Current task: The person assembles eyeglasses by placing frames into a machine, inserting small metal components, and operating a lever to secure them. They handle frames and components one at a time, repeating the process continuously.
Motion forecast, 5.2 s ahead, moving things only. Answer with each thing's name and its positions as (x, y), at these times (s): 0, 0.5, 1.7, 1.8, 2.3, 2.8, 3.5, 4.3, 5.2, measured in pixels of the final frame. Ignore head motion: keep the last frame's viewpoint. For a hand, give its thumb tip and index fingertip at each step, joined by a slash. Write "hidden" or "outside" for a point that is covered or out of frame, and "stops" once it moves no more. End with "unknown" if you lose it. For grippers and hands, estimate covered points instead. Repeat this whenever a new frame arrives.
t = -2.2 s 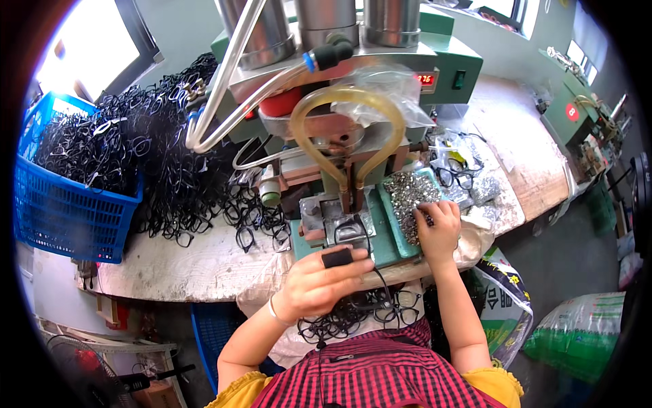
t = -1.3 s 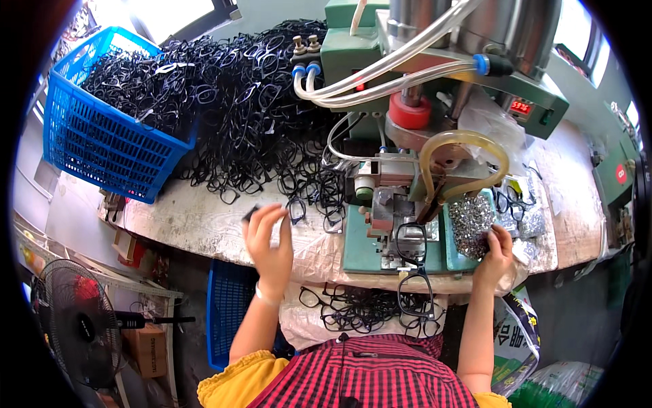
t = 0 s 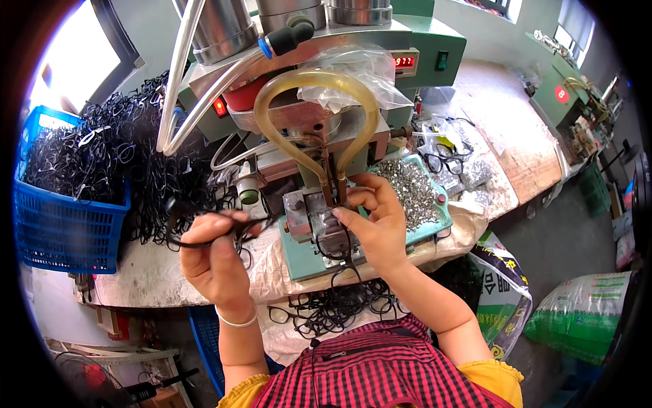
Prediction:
black eyeglass frame: (222, 235) (248, 210) (343, 263) (343, 263) (343, 263) (343, 263) hidden hidden hidden
black eyeglass frame: hidden hidden hidden hidden (214, 224) (239, 237) (343, 262) stops
left hand: (217, 236)/(221, 221) (238, 217)/(240, 204) (171, 240)/(170, 239) (195, 230)/(194, 228) (226, 227)/(225, 216) (223, 226)/(233, 226) (348, 247)/(357, 255) (232, 226)/(233, 217) (218, 223)/(225, 223)
right hand: (339, 212)/(353, 178) (343, 212)/(354, 179) (405, 188)/(406, 184) (402, 188)/(402, 181) (410, 217)/(409, 209) (346, 209)/(359, 177) (405, 200)/(408, 195) (397, 187)/(399, 182) (348, 210)/(361, 185)

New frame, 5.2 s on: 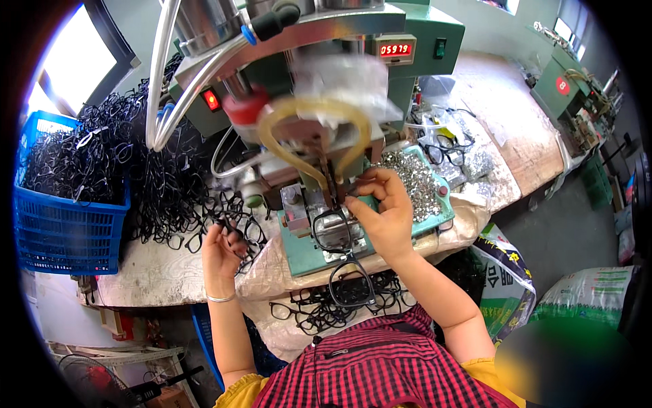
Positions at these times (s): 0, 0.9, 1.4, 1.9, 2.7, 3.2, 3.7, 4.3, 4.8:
black eyeglass frame: (226, 226) (344, 256) (344, 258) (344, 258) hidden hidden hidden hidden hidden
black eyeglass frame: hidden hidden hidden (218, 233) (229, 218) (345, 257) stops
left hand: (217, 220)/(224, 219) (347, 266)/(354, 255) (192, 266)/(185, 260) (221, 232)/(220, 227) (233, 218)/(233, 212) (346, 264)/(354, 257) (341, 267)/(350, 254) (241, 402)/(263, 403) (213, 234)/(214, 228)
right hand: (347, 201)/(360, 176) (392, 198)/(393, 192) (438, 181)/(437, 176) (416, 203)/(415, 196) (339, 202)/(357, 160) (413, 192)/(419, 186) (432, 167)/(436, 167) (398, 174)/(397, 167) (372, 198)/(370, 190)

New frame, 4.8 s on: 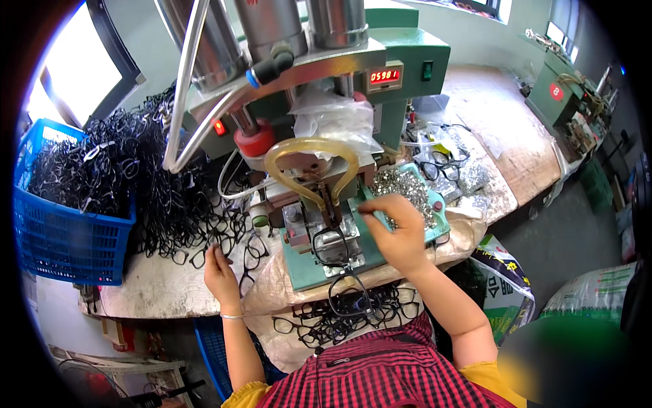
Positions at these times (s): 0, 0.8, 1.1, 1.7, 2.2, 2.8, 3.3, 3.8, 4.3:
black eyeglass frame: (214, 248) (322, 297) (339, 272) (343, 273) (343, 273) (343, 273) hidden hidden hidden
black eyeglass frame: hidden hidden hidden hidden (189, 249) (224, 251) (250, 239) (341, 272) (363, 264)
left hand: (218, 251)/(219, 245) (325, 272)/(334, 285) (346, 257)/(355, 268) (232, 291)/(236, 291) (205, 251)/(202, 244) (222, 249)/(225, 247) (252, 245)/(259, 237) (344, 278)/(349, 272) (279, 219)/(237, 198)
right hand: (369, 217)/(367, 210) (398, 214)/(402, 200) (410, 205)/(413, 202) (429, 202)/(430, 197) (418, 203)/(417, 195) (348, 217)/(360, 187) (342, 232)/(350, 191) (391, 216)/(392, 210) (398, 199)/(398, 192)

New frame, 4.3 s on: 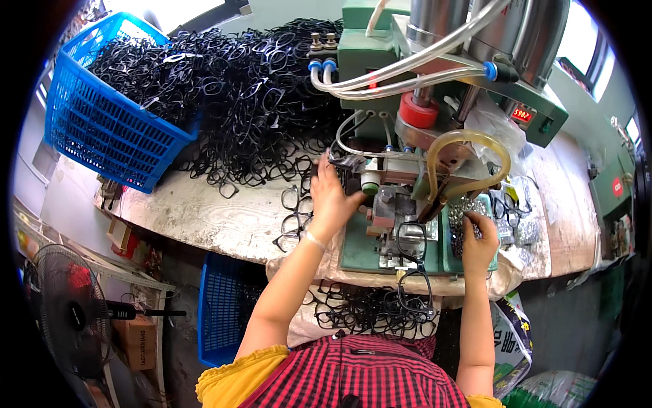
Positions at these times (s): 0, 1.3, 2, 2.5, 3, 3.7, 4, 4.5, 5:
black eyeglass frame: hidden (338, 197) (413, 266) (413, 267) (413, 267) (413, 267) hidden hidden hidden
black eyeglass frame: hidden hidden hidden hidden (267, 226) (294, 210) (326, 221) (419, 262) (416, 262)
left hand: (353, 193)/(321, 156) (361, 202)/(360, 184) (415, 276)/(426, 265) (296, 223)/(297, 220) (270, 219)/(270, 219) (326, 216)/(325, 196) (375, 226)/(378, 220) (413, 272)/(429, 264) (228, 186)/(231, 180)
right hand: (469, 222)/(470, 216) (425, 219)/(441, 198) (470, 234)/(474, 230) (485, 218)/(484, 212) (489, 268)/(493, 263) (425, 220)/(445, 199) (429, 233)/(444, 201) (459, 239)/(462, 233) (479, 225)/(479, 221)

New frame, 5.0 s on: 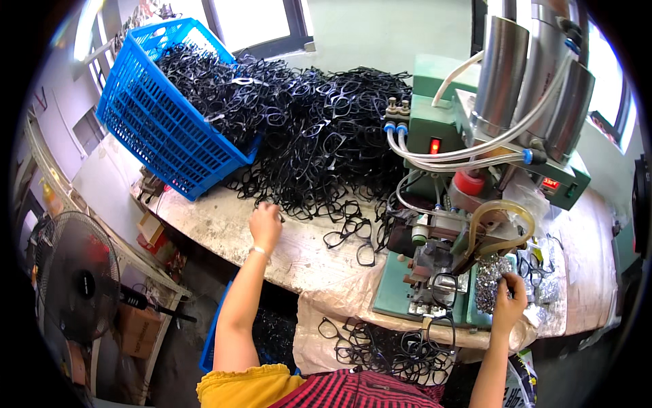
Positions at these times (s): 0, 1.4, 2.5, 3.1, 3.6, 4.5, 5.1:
black eyeglass frame: hidden (407, 242) (434, 316) (434, 316) (434, 316) hidden hidden
black eyeglass frame: hidden hidden hidden hidden (370, 259) (436, 312) (435, 314)
left hand: (276, 214)/(279, 210) (404, 218)/(408, 225) (327, 241)/(329, 242) (349, 243)/(355, 238) (355, 232)/(358, 254) (444, 299)/(448, 320) (347, 223)/(347, 218)
right hand: (504, 283)/(504, 280) (458, 275)/(484, 250) (512, 290)/(512, 283) (500, 313)/(503, 307) (462, 274)/(480, 256) (475, 289)/(478, 284) (494, 274)/(496, 270)

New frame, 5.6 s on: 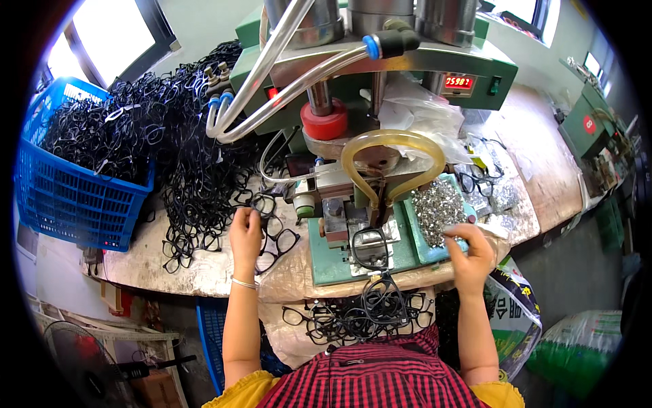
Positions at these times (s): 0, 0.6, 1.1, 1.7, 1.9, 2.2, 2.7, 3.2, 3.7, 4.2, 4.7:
black eyeglass frame: (253, 206) (273, 240) (381, 270) (377, 273) (377, 273) (377, 273) (377, 273) hidden hidden hidden hidden
black eyeglass frame: hidden hidden hidden hidden hidden hidden (257, 200) (276, 195) (277, 194) (377, 269) (373, 271)
left hand: (256, 212)/(256, 216) (268, 240)/(277, 230) (378, 280)/(389, 274) (256, 281)/(252, 274) (245, 213)/(246, 209) (269, 210)/(270, 204) (267, 216)/(265, 209) (283, 210)/(281, 199) (276, 203)/(278, 192) (374, 283)/(382, 278) (379, 282)/(387, 273)
right hand: (448, 240)/(449, 233) (381, 220)/(394, 196) (439, 218)/(442, 209) (458, 216)/(458, 214) (446, 201)/(447, 197) (449, 215)/(450, 209) (407, 212)/(408, 203) (381, 219)/(394, 189) (379, 218)/(393, 187) (414, 218)/(415, 195) (427, 203)/(426, 195)

